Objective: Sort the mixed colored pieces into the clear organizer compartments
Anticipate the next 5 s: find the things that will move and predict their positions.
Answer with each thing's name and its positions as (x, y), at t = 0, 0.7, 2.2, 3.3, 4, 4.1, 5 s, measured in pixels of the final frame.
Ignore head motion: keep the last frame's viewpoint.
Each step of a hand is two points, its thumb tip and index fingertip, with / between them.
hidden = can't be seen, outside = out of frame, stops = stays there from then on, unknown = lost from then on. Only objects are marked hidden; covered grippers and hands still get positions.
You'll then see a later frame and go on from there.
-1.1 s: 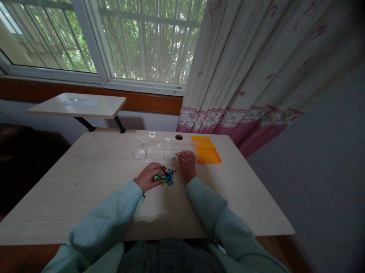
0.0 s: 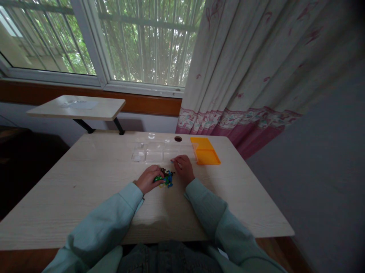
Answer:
small blue piece: hidden (170, 175) (163, 169) (175, 157) hidden hidden hidden
left hand: (166, 181)/(164, 179) (164, 179)/(162, 176) (161, 170)/(161, 172) (155, 180)/(154, 176) (157, 181)/(158, 181) (157, 182)/(158, 180) (159, 169)/(157, 170)
right hand: (174, 161)/(171, 161) (171, 179)/(168, 184) (164, 171)/(162, 169) (177, 157)/(176, 155) (178, 156)/(176, 156) (178, 157)/(176, 156) (165, 170)/(163, 167)

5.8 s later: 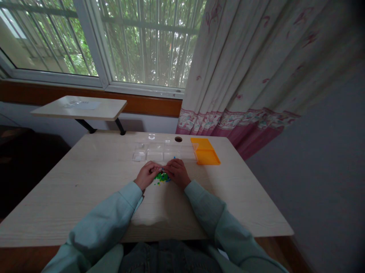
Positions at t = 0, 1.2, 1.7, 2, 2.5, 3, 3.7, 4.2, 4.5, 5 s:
small blue piece: (162, 168) (177, 157) hidden hidden hidden hidden hidden hidden hidden hidden
left hand: (161, 169)/(161, 169) (154, 163)/(157, 163) (152, 171)/(153, 170) (153, 174)/(155, 173) (153, 174)/(156, 172) (154, 174)/(156, 172) (155, 174)/(156, 172) (155, 168)/(155, 169) (158, 165)/(158, 168) (159, 166)/(158, 171)
right hand: (165, 171)/(162, 168) (179, 157)/(178, 156) (178, 157)/(177, 157) (178, 157)/(177, 157) (178, 157)/(176, 157) (178, 157)/(176, 158) (177, 158)/(176, 158) (177, 158)/(175, 158) (162, 170)/(161, 166) (161, 171)/(161, 168)

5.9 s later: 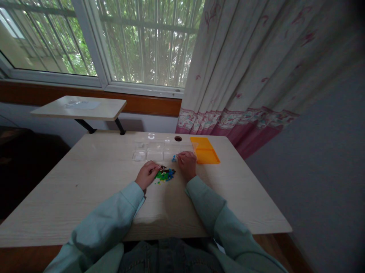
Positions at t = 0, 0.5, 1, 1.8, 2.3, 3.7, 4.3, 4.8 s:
left hand: (160, 167)/(162, 169) (160, 167)/(162, 170) (169, 181)/(170, 172) (173, 177)/(173, 174) (169, 168)/(169, 168) (163, 166)/(166, 159) (159, 162)/(162, 159) (167, 172)/(169, 168)
right hand: (178, 156)/(177, 157) (178, 156)/(176, 155) (178, 156)/(176, 156) (178, 156)/(175, 156) (177, 158)/(175, 156) (166, 168)/(164, 166) (178, 157)/(178, 157) (179, 156)/(178, 157)

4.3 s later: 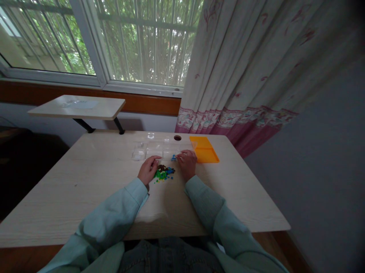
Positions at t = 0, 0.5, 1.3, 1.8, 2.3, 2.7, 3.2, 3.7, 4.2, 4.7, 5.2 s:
small blue piece: hidden hidden hidden hidden hidden hidden hidden (165, 163) (164, 164) (169, 160) (177, 156)
left hand: (158, 161)/(161, 158) (166, 171)/(168, 168) (168, 175)/(170, 169) (167, 174)/(169, 169) (167, 174)/(169, 170) (167, 174)/(167, 171) (165, 168)/(166, 165) (162, 166)/(163, 156) (163, 167)/(163, 156) (161, 166)/(163, 156) (158, 163)/(161, 158)
right hand: (177, 156)/(177, 157) (178, 156)/(177, 156) (177, 156)/(176, 156) (177, 156)/(175, 157) (177, 157)/(176, 157) (177, 157)/(175, 157) (175, 158)/(174, 157) (168, 165)/(166, 162) (166, 165)/(165, 164) (172, 160)/(171, 159) (179, 155)/(177, 155)

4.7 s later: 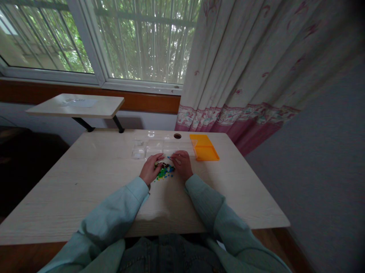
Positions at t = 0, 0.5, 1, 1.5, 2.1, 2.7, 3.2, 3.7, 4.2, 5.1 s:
small blue piece: (169, 158) (177, 154) hidden hidden hidden hidden hidden hidden hidden hidden
left hand: (161, 164)/(163, 154) (158, 161)/(161, 156) (160, 166)/(163, 162) (165, 178)/(166, 170) (162, 169)/(164, 167) (165, 173)/(164, 170) (162, 166)/(161, 166) (160, 164)/(159, 167) (160, 164)/(160, 167) (157, 161)/(158, 163)
right hand: (172, 158)/(171, 157) (179, 153)/(177, 153) (178, 153)/(176, 153) (178, 153)/(176, 153) (177, 153)/(175, 154) (177, 153)/(176, 154) (170, 160)/(168, 160) (165, 167)/(162, 164) (164, 166)/(162, 166) (180, 153)/(178, 154)

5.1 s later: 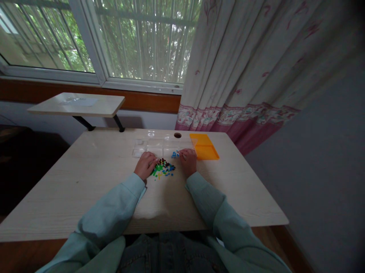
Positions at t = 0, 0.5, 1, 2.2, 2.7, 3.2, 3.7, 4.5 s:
small blue piece: hidden hidden hidden hidden (162, 161) (163, 162) (174, 155) (175, 155)
left hand: (157, 160)/(158, 162) (155, 171)/(155, 169) (155, 171)/(156, 170) (158, 169)/(157, 170) (160, 161)/(161, 162) (161, 161)/(162, 162) (158, 160)/(162, 159) (154, 158)/(156, 158)
right hand: (180, 152)/(178, 153) (179, 152)/(177, 153) (178, 153)/(177, 153) (178, 153)/(177, 154) (164, 166)/(162, 162) (165, 164)/(163, 164) (174, 155)/(173, 155) (178, 151)/(177, 152)

